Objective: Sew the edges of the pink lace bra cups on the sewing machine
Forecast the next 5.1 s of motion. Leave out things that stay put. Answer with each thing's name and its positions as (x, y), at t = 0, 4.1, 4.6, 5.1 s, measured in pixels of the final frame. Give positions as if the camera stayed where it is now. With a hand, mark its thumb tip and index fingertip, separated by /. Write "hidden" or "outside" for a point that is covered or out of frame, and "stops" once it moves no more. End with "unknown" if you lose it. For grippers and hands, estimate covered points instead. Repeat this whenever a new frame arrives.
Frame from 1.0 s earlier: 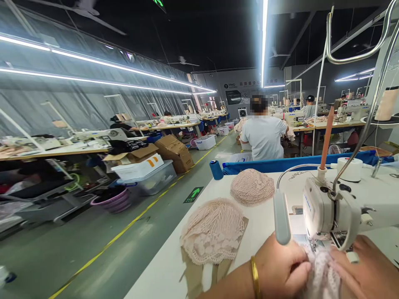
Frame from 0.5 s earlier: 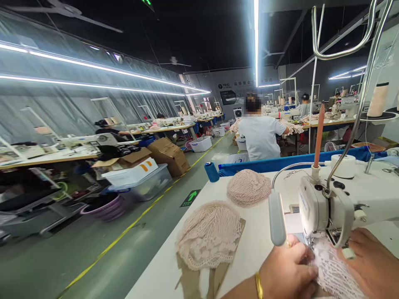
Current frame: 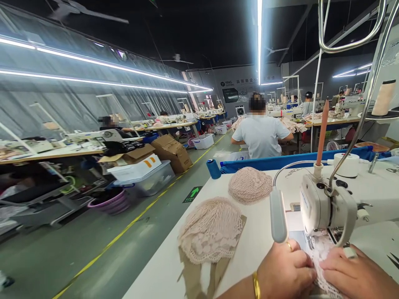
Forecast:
pink lace bra cup: (211, 232) (210, 240) (286, 293) (315, 285)
left hand: (317, 284)/(312, 277) (249, 263)/(244, 267) (283, 269)/(274, 243) (316, 295)/(306, 281)

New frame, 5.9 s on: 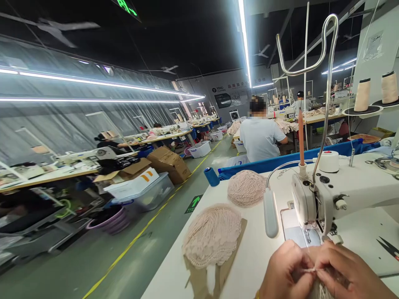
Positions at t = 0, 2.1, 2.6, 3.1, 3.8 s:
pink lace bra cup: (318, 281) hidden (309, 266) (322, 267) (320, 263)

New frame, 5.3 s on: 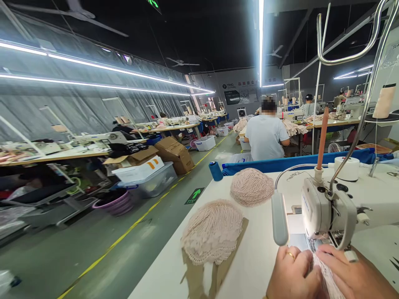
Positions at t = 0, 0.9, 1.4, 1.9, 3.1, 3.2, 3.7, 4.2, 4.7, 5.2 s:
pink lace bra cup: (325, 277) (323, 270) (320, 256) (325, 256) (322, 272) (323, 272) (321, 269) (320, 262) (314, 247) (316, 252)
left hand: (319, 273)/(312, 269) (319, 288)/(311, 278) (306, 266)/(314, 260) unknown
right hand: (336, 266)/(317, 255) (328, 292)/(323, 277) (335, 263)/(327, 262) (338, 259)/(335, 267) outside outside outside/(332, 290) (351, 284)/(325, 266) (330, 261)/(318, 257) (329, 289)/(331, 293)

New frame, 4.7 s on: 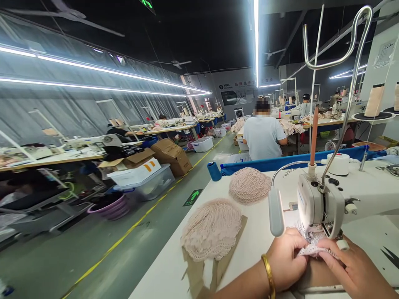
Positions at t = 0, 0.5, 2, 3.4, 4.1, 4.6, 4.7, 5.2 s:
pink lace bra cup: (310, 241) (312, 245) (302, 231) (317, 263) (319, 265) (314, 250) (313, 248) (307, 235)
left hand: (306, 258)/(310, 262) (318, 284)/(313, 279) (307, 250)/(309, 254) (317, 285)/(307, 275) (312, 269)/(310, 262) (314, 279)/(308, 272) (312, 273)/(307, 269) (310, 264)/(309, 264)
right hand: (325, 252)/(314, 250) (324, 279)/(326, 283) (330, 254)/(316, 245) (337, 272)/(324, 275) (337, 259)/(315, 253) (331, 274)/(320, 272) (334, 271)/(321, 270) (338, 264)/(315, 259)

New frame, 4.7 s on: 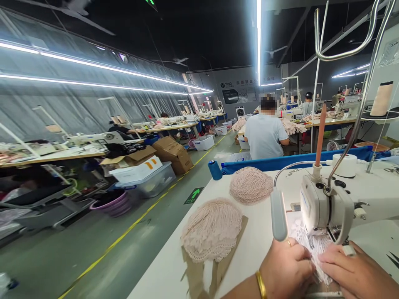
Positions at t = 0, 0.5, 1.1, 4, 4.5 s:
pink lace bra cup: (315, 251) (309, 237) (300, 223) (324, 285) (342, 297)
left hand: (315, 277)/(310, 273) (312, 268)/(311, 267) (305, 261)/(306, 242) (309, 263)/(311, 275) outside
right hand: (337, 276)/(323, 274) (342, 268)/(318, 262) (340, 261)/(316, 250) unknown

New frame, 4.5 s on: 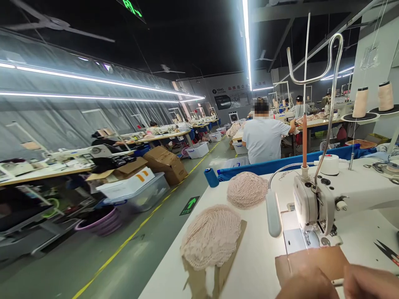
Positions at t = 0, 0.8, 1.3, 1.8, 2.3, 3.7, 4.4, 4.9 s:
pink lace bra cup: (337, 287) (319, 277) (319, 268) (322, 269) (317, 254) (316, 251) (316, 247) (315, 245)
left hand: outside/(317, 297) (314, 263)/(308, 272) (310, 259)/(306, 263) (310, 257)/(306, 259) (305, 263)/(313, 256) (312, 263)/(305, 264) (309, 262)/(308, 265) (304, 253)/(305, 253)

